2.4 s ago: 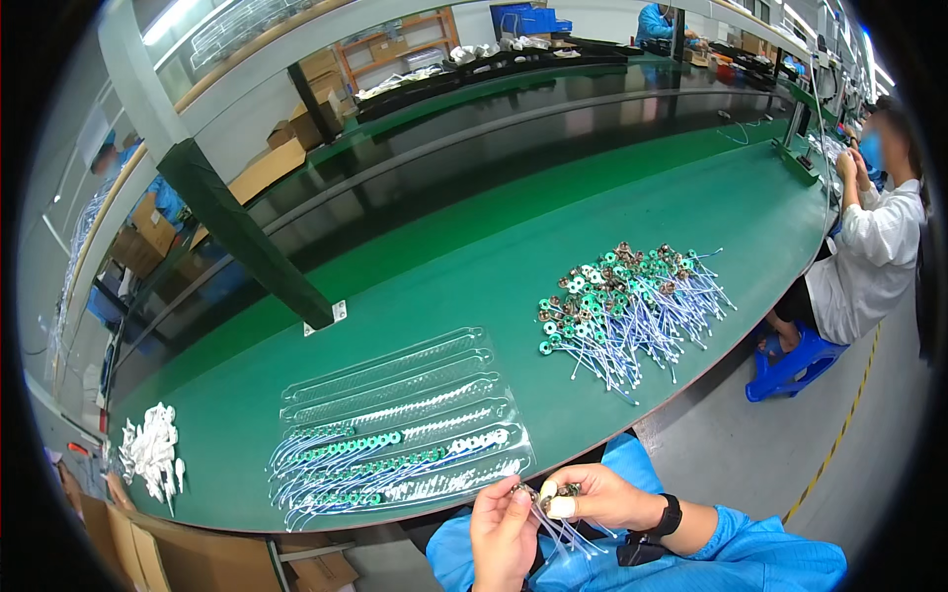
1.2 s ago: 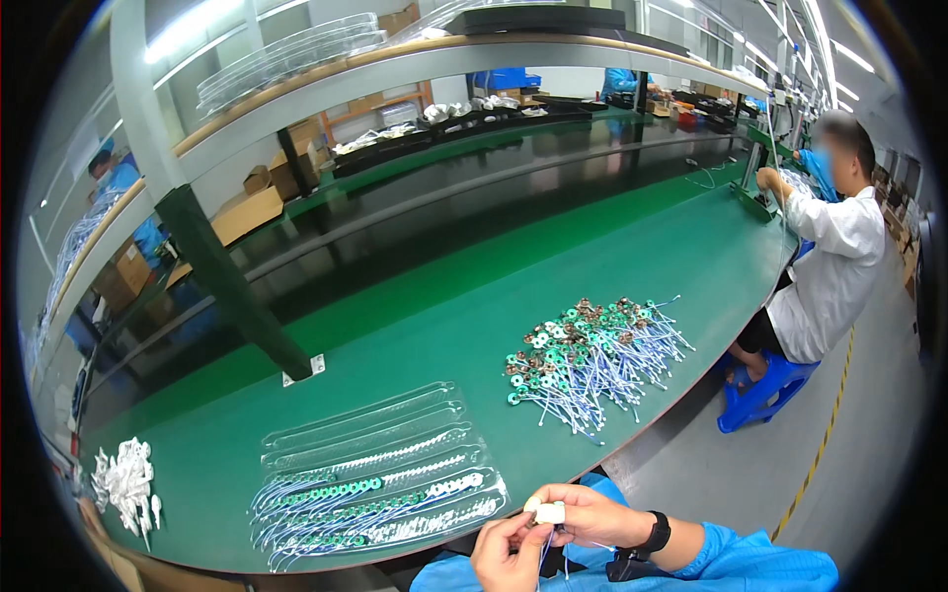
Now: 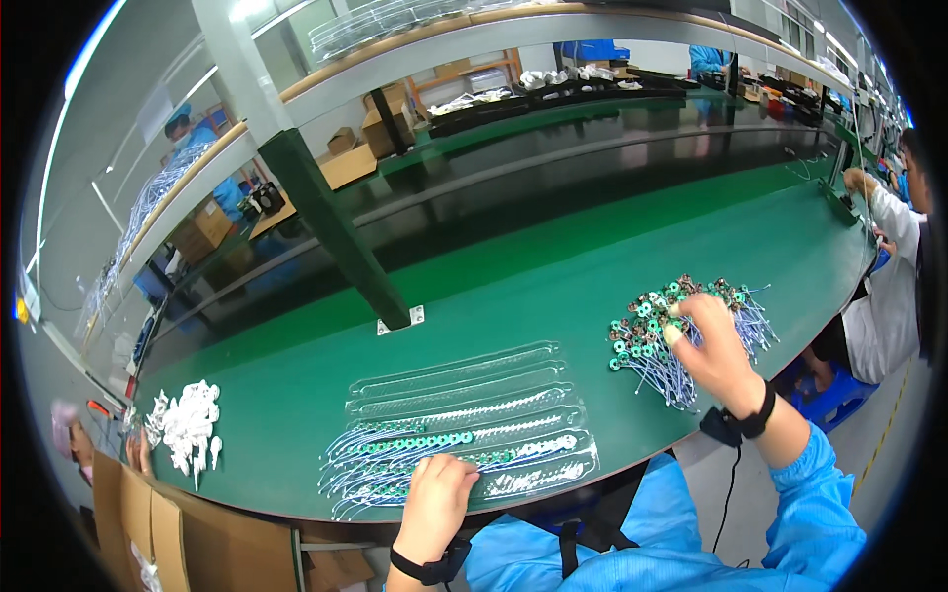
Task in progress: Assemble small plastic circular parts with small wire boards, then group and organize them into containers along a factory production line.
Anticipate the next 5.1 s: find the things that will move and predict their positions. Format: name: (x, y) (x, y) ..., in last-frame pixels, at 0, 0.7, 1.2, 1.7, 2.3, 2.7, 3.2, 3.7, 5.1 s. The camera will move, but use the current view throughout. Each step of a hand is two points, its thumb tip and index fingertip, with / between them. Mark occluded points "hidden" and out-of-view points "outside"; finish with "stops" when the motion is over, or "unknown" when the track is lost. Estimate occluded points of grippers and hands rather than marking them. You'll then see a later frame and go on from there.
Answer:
strip of wired round boards: (436, 441) (451, 437) (440, 428) (519, 496) (571, 502) (568, 497) (578, 498) (592, 502) (623, 502)
left hand: (478, 476)/(474, 469) (452, 447)/(446, 439) (437, 436)/(435, 430) (486, 496)/(477, 485) (574, 511)/(501, 478) (576, 503)/(527, 468) (587, 503)/(534, 472) (590, 505)/(558, 477) (603, 499)/(607, 483)
right hand: (679, 335)/(684, 315) (653, 482)/(653, 461) (643, 508)/(640, 499) (610, 537)/(599, 502) (596, 530)/(592, 516) (604, 528)/(599, 517) (604, 522)/(596, 508) (604, 519)/(599, 509) (617, 505)/(621, 495)

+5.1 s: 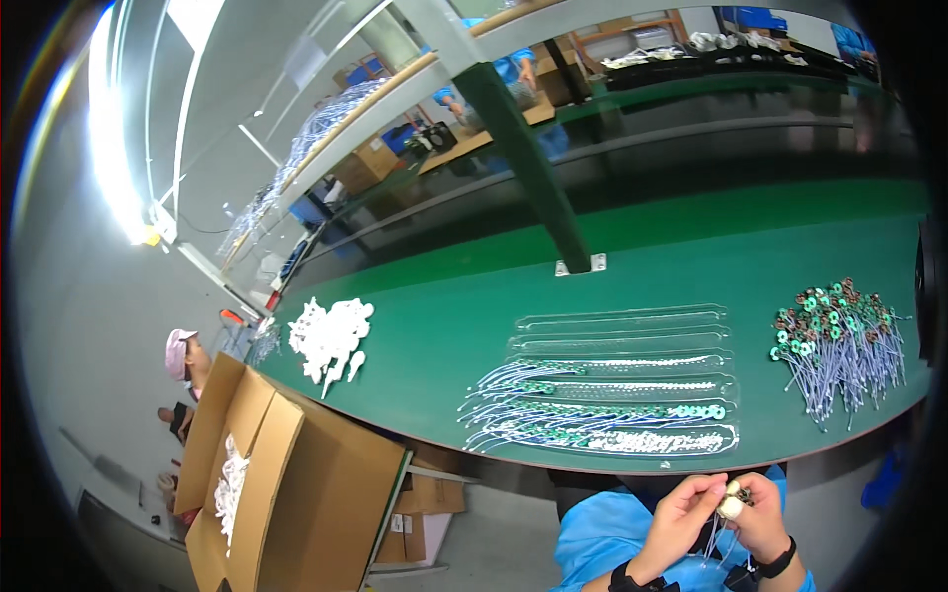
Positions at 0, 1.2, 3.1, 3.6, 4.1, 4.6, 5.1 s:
strip of wired round boards: (548, 370) (535, 360) (678, 481) (674, 494) (676, 500) (692, 510) (695, 510)
left hand: (716, 491)/(725, 476) (554, 385)/(554, 366) (697, 497)/(651, 451) (691, 500)/(660, 451) (695, 509)/(664, 460) (706, 525)/(681, 476) (691, 513)/(680, 479)
right hand: (726, 501)/(732, 492) (888, 346)/(890, 353) (701, 523)/(699, 508) (700, 526)/(693, 516) (697, 529)/(692, 520) (719, 494)/(699, 500) (704, 517)/(699, 513)

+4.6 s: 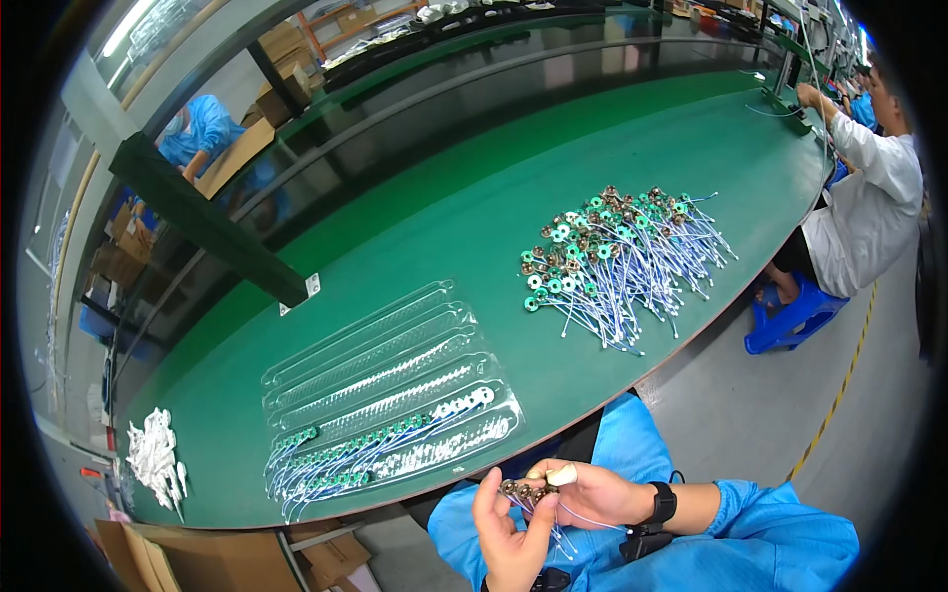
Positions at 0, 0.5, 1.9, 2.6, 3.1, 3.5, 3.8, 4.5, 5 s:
strip of wired round boards: (530, 491) (534, 489) (555, 484) (571, 488) (697, 212) hidden hidden hidden hidden
short strip of wired round boards: (299, 438) (299, 438) (299, 438) (299, 438) (299, 438) (299, 438) (305, 439) (379, 494) (506, 477)
left hand: (552, 504)/(489, 471) (526, 499)/(491, 473) (529, 488)/(528, 475) (559, 496)/(545, 485) (383, 512)/(390, 507) (304, 458)/(295, 447) (306, 451)/(303, 446) (365, 502)/(359, 488) (511, 485)/(474, 459)
right hand: (548, 469)/(528, 483) (544, 498)/(538, 493) (545, 493)/(536, 488) (559, 471)/(551, 475) (700, 210)/(703, 205) (682, 197)/(681, 173) (697, 283)/(693, 267) (544, 480)/(520, 468) (544, 497)/(532, 485)

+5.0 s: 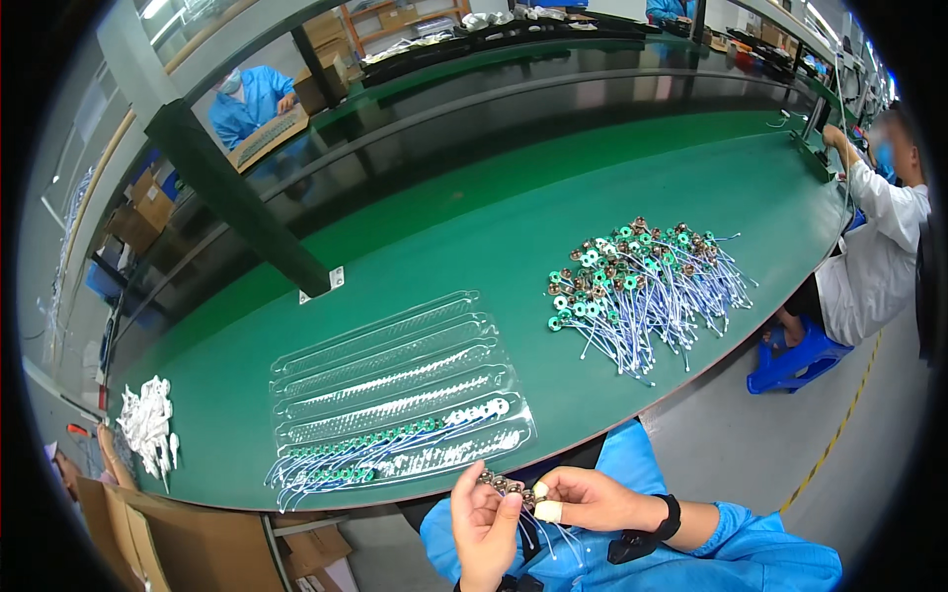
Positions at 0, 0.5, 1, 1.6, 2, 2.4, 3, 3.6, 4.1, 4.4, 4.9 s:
short strip of wired round boards: (508, 488) (513, 496) (530, 496) (541, 497) (553, 497) (565, 489) (724, 251) hidden hidden hidden hidden
strip of wired round boards: (345, 445) (345, 445) (345, 445) (345, 445) (345, 445) (345, 445) (345, 445) (345, 445) (402, 432) (405, 412) (373, 398)
left hand: (512, 496)/(479, 468) (525, 505)/(485, 477) (525, 502)/(503, 479) (524, 501)/(519, 482) (533, 499)/(535, 486) (550, 495)/(553, 484) (440, 494)/(443, 480) (420, 457)/(408, 435) (474, 437)/(466, 426) (440, 420)/(432, 419) (325, 418)/(332, 409)
right hand: (542, 511)/(532, 498) (542, 510)/(529, 499) (539, 507)/(530, 499) (539, 509)/(530, 499) (552, 499)/(543, 500) (564, 482)/(549, 485) (722, 250)/(726, 247) (693, 309)/(691, 282) (622, 448)/(617, 430) (615, 454)/(608, 435) (568, 473)/(557, 453)

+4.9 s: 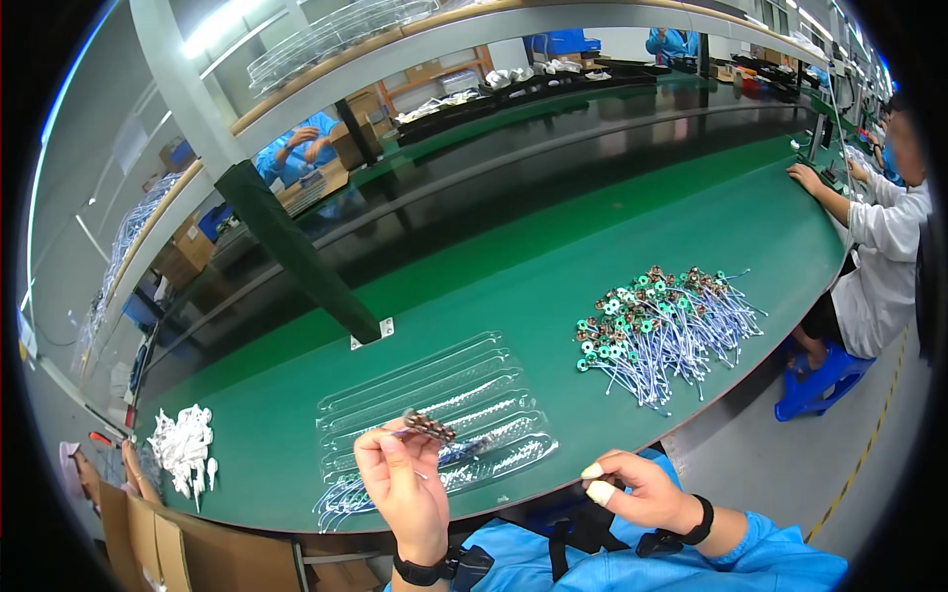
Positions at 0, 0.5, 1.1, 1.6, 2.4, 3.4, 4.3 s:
strip of wired round boards: (428, 426) (403, 422) (481, 468) (557, 474) hidden hidden hidden
bunch of wired round boards: (471, 447) (482, 444) (576, 463) (591, 493) hidden hidden hidden
left hand: (389, 439)/(395, 432) (365, 436)/(373, 432) (432, 467)/(451, 465) (553, 486)/(556, 462) (584, 491)/(585, 475) (568, 503)/(552, 487) (559, 502)/(557, 492)
right hand: (595, 492)/(586, 474) (481, 452)/(477, 431) (564, 453)/(556, 394) (577, 477)/(566, 445) (590, 485)/(578, 477) (583, 512)/(574, 503) (573, 517)/(573, 510)

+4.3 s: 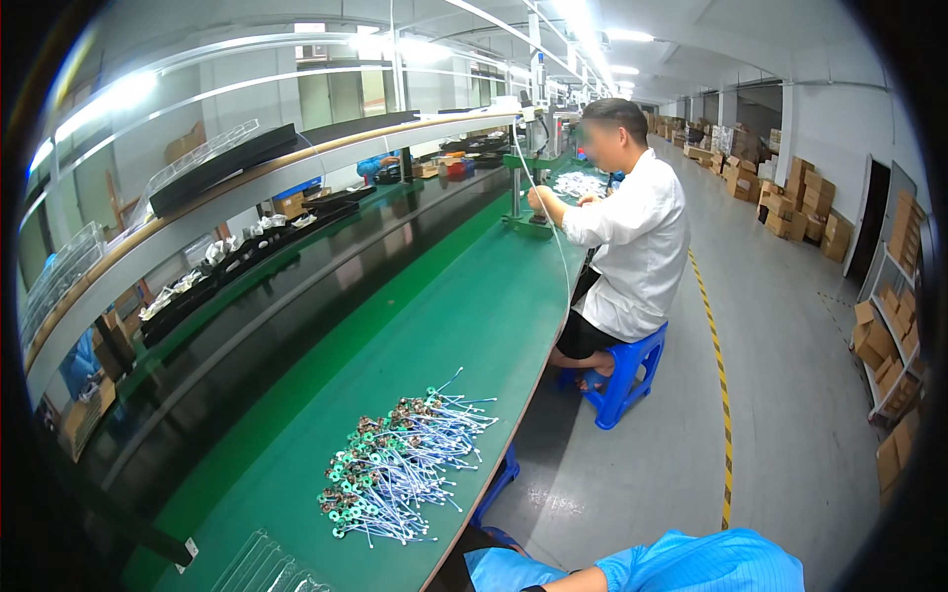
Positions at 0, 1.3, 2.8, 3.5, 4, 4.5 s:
bunch of wired round boards: hidden outside outside outside (377, 522) hidden
right hand: outside outside outside outside (369, 536)/(371, 523) (352, 491)/(347, 465)

